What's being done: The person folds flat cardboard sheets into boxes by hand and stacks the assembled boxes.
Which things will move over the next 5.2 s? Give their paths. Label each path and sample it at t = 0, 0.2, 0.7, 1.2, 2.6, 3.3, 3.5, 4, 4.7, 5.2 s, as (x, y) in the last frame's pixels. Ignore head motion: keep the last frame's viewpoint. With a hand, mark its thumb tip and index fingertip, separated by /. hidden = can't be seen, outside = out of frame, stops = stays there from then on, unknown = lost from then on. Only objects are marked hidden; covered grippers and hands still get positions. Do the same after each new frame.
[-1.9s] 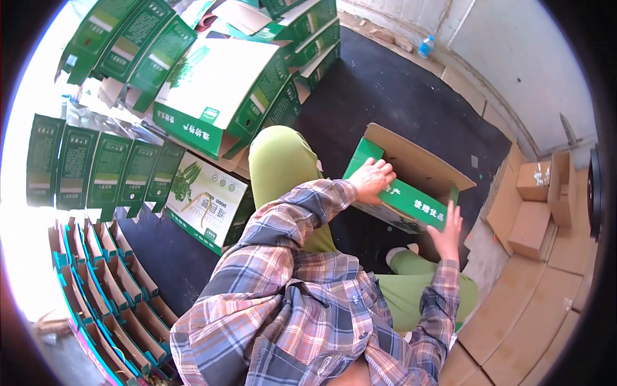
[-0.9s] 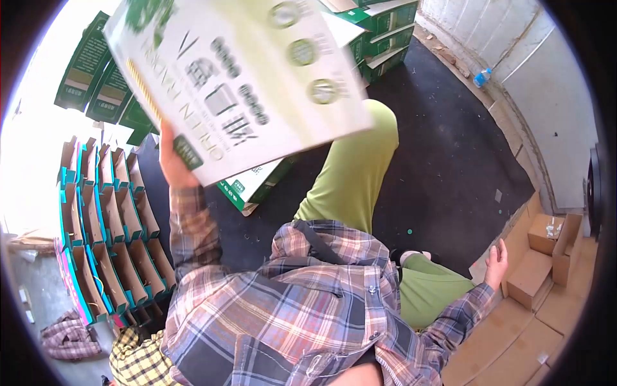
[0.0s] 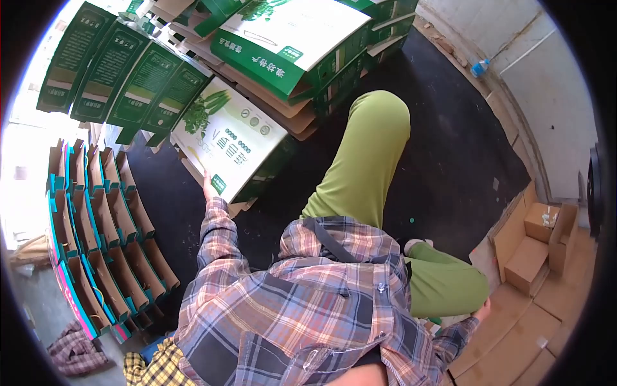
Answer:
green and white cardboard gift box: (231, 143) (232, 141) (241, 143) (264, 134) stops
green and white cardboard gift box: hidden hidden hidden (394, 353) (444, 353) (489, 206) (488, 194) (475, 195) (484, 184) (475, 188)
left hand: (204, 169)/(216, 166) (200, 165)/(212, 160) (199, 164)/(209, 161) (203, 137)/(195, 134) (460, 165)/(465, 165) (464, 123)/(468, 124) (450, 104)/(454, 105) (452, 141)/(454, 139) (436, 98)/(434, 97) (425, 99)/(448, 79)
right hand: (484, 294)/(485, 290) (462, 306)/(466, 302) (437, 307)/(437, 307) (395, 323)/(397, 318) (429, 361)/(431, 355) (502, 279)/(497, 270) (514, 262)/(503, 254) (502, 226)/(520, 244) (505, 249)/(519, 239) (495, 248)/(507, 240)

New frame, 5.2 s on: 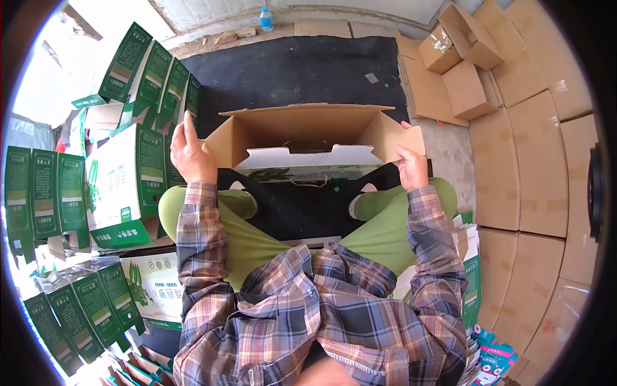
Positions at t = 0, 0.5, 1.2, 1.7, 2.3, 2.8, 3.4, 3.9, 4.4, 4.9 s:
green and white cardboard gift box: (307, 143) (315, 148) (298, 148) (305, 146) (307, 146) (311, 166) (308, 133) (306, 152) stops
left hand: (200, 142)/(188, 113) (264, 165)/(261, 146) (199, 149)/(183, 131) (262, 156)/(255, 131) (281, 176)/(275, 152) (234, 140)/(247, 147) (226, 137)/(238, 140) (234, 146)/(244, 156) (251, 168)/(245, 143) (252, 176)/(238, 135)
right hand: (398, 146)/(402, 123) (399, 154)/(404, 131) (370, 153)/(368, 141) (363, 151)/(367, 131) (353, 174)/(357, 148) (380, 148)/(371, 154) (391, 132)/(381, 134) (376, 159)/(373, 160) (378, 153)/(379, 158) (367, 167)/(370, 145)

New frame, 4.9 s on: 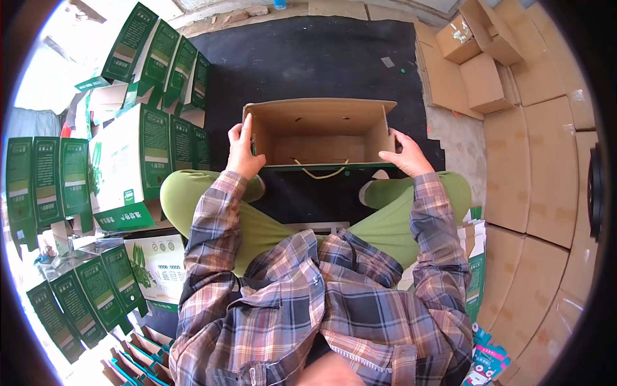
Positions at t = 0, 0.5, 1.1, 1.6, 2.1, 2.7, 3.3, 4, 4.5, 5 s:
green and white cardboard gift box: (320, 138) (322, 140) (322, 136) (322, 136) (323, 136) (318, 128) (162, 94) (130, 311) (140, 298) (143, 283)
left hand: (261, 157)/(247, 114) (264, 161)/(257, 118) (278, 153)/(269, 122) (279, 153)/(282, 131) (290, 168)/(294, 133) (300, 161)/(288, 133) (67, 215)/(78, 185) (161, 332)/(159, 323) (161, 318)/(160, 310) (151, 322)/(148, 325)
right hand: (382, 153)/(385, 131) (375, 134)/(383, 115) (383, 126)/(384, 116) (368, 167)/(365, 133) (369, 167)/(364, 135) (395, 135)/(398, 109) (435, 120)/(434, 109) (431, 121)/(431, 111) (438, 122)/(437, 115) (453, 122)/(452, 114)

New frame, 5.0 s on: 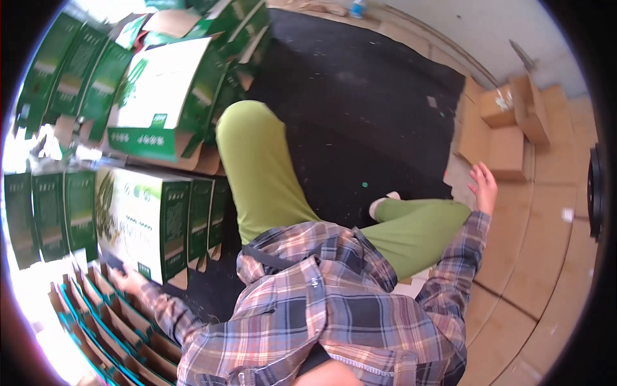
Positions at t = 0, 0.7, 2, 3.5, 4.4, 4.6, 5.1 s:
green and white cardboard gift box: hidden (423, 314) (528, 246) (461, 134) (427, 116) (444, 120) (445, 127)
left hand: (123, 260)/(118, 263) (333, 94)/(342, 85) (332, 119)/(343, 108) (326, 109)/(327, 99) (287, 78)/(281, 66) (301, 78)/(310, 46) (337, 125)/(339, 106)
right hand: (479, 170)/(479, 165) (387, 302)/(384, 300) (484, 276)/(484, 269) (449, 145)/(478, 143) (454, 159)/(461, 144) (456, 162)/(461, 149) (454, 171)/(460, 157)

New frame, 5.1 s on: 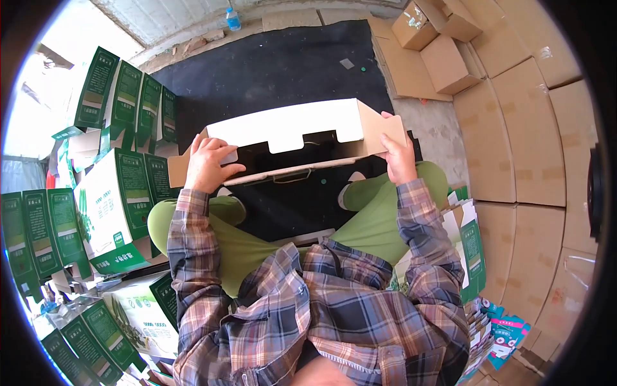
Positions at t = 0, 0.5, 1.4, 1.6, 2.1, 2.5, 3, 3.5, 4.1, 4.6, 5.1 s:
green and white cardboard gift box: (291, 142) (275, 143) (280, 138) (279, 137) (280, 138) (279, 140) (291, 149) (290, 134) (290, 147) stops
left hand: (241, 166)/(234, 148) (237, 160)/(230, 139) (241, 158)/(220, 129) (240, 157)/(237, 137) (254, 168)/(249, 147) (253, 169)/(246, 147) (208, 140)/(223, 141) (216, 153)/(223, 153) (219, 147)/(219, 145) (240, 161)/(223, 138) (242, 164)/(223, 138)
right hand: (383, 134)/(383, 115) (345, 143)/(344, 128) (348, 127)/(343, 121) (338, 139)/(338, 115) (331, 154)/(331, 128) (334, 151)/(338, 124) (360, 126)/(352, 131) (366, 125)/(359, 127) (359, 128)/(352, 128) (331, 165)/(320, 152) (308, 139)/(307, 130)

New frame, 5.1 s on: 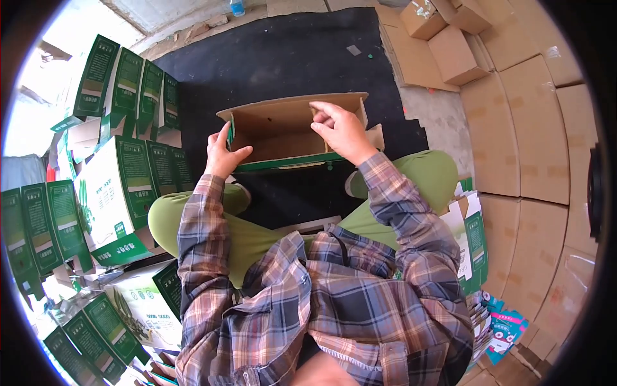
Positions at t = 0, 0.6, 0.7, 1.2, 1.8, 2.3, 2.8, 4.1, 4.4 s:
green and white cardboard gift box: (297, 133) (302, 134) (303, 133) (298, 136) (296, 129) (295, 128) (295, 129) (64, 186) (80, 197)
left hand: (248, 149)/(228, 122) (252, 160)/(232, 122) (254, 163)/(233, 122) (260, 168)/(238, 124) (246, 148)/(236, 132) (263, 165)/(262, 135) (267, 170)/(265, 132) (63, 231)/(64, 220) (79, 239)/(80, 226)
right hand: (319, 123)/(318, 114) (371, 137)/(372, 127) (368, 135)/(369, 121) (352, 136)/(354, 117) (358, 107)/(355, 108) (344, 154)/(336, 124) (344, 156)/(335, 125) (449, 110)/(451, 98) (454, 135)/(457, 125)

